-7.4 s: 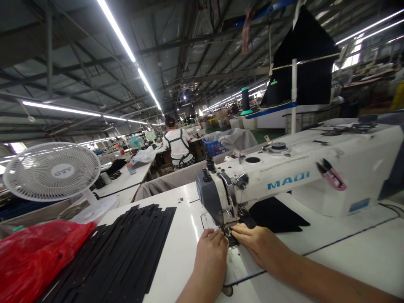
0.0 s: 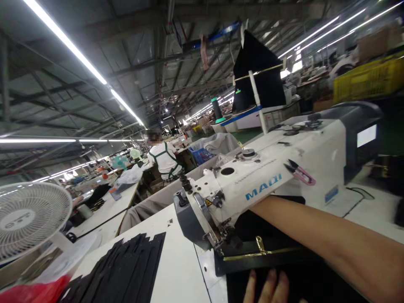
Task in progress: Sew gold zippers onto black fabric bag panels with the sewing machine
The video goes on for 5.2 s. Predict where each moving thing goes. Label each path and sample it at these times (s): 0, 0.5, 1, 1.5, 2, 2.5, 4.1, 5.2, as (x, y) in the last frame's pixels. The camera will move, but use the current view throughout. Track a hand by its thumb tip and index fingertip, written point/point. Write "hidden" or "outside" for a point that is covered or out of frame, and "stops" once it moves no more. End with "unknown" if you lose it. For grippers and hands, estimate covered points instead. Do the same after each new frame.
black fabric panel with gold zipper: hidden (279, 263) (288, 294) outside (299, 302) outside outside outside

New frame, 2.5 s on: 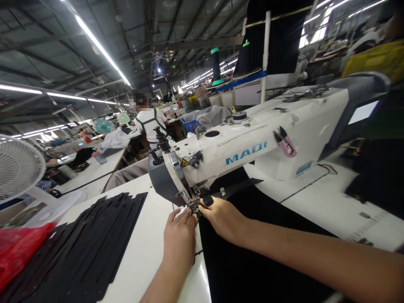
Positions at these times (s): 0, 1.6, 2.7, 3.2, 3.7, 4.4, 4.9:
black fabric panel with gold zipper: (249, 248) (239, 271) outside (267, 260) (256, 239) (251, 252) (250, 250)
left hand: (194, 219)/(199, 221) (212, 280)/(241, 280) (181, 234)/(177, 246) unknown
right hand: (206, 213)/(201, 216) outside unknown

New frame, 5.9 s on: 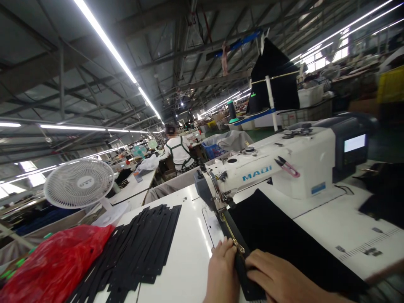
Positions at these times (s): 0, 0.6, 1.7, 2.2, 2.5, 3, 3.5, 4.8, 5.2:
black fabric panel with gold zipper: (275, 240) (275, 240) (260, 218) (261, 219) (261, 220) (260, 219) (257, 212) (256, 212) (254, 208)
left hand: (231, 260)/(239, 247) (231, 258)/(239, 249) (231, 254)/(233, 232) (229, 252)/(232, 231) (228, 252)/(233, 232) (229, 256)/(235, 237) (223, 244)/(231, 230) (221, 240)/(231, 238) (221, 233)/(230, 233)
right hand: (260, 278)/(244, 271) (256, 273)/(244, 275) (233, 223)/(228, 225) (230, 218)/(230, 220) (231, 218)/(232, 220) (235, 226)/(230, 229) (233, 227)/(226, 231) (242, 237)/(231, 233) (240, 233)/(228, 230)

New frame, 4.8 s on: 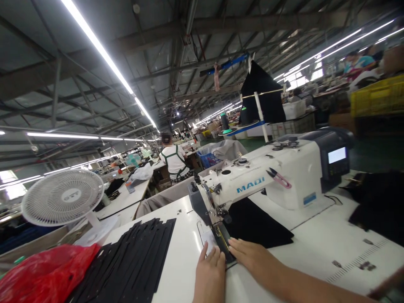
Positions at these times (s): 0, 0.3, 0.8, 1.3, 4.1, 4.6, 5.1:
black fabric panel with gold zipper: (252, 226) (250, 222) (246, 215) (248, 215) hidden hidden (265, 257)
left hand: (218, 259)/(228, 256) (217, 251)/(226, 251) (215, 239)/(221, 240) (216, 241)/(221, 241) unknown
right hand: (239, 255)/(228, 250) (237, 249)/(225, 246) (230, 235)/(219, 239) (229, 236)/(219, 237) unknown

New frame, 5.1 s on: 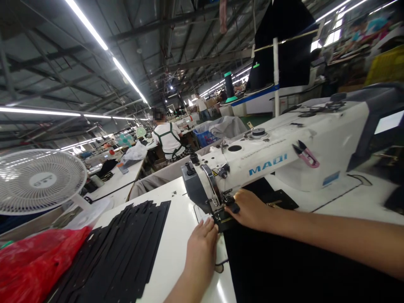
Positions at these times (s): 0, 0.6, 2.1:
black fabric panel with gold zipper: (275, 248) (281, 264) (293, 247)
left hand: (216, 233)/(221, 226) (216, 229)/(224, 226) (244, 284)/(247, 281)
right hand: (226, 217)/(227, 216) (233, 225)/(226, 224) outside/(259, 266)

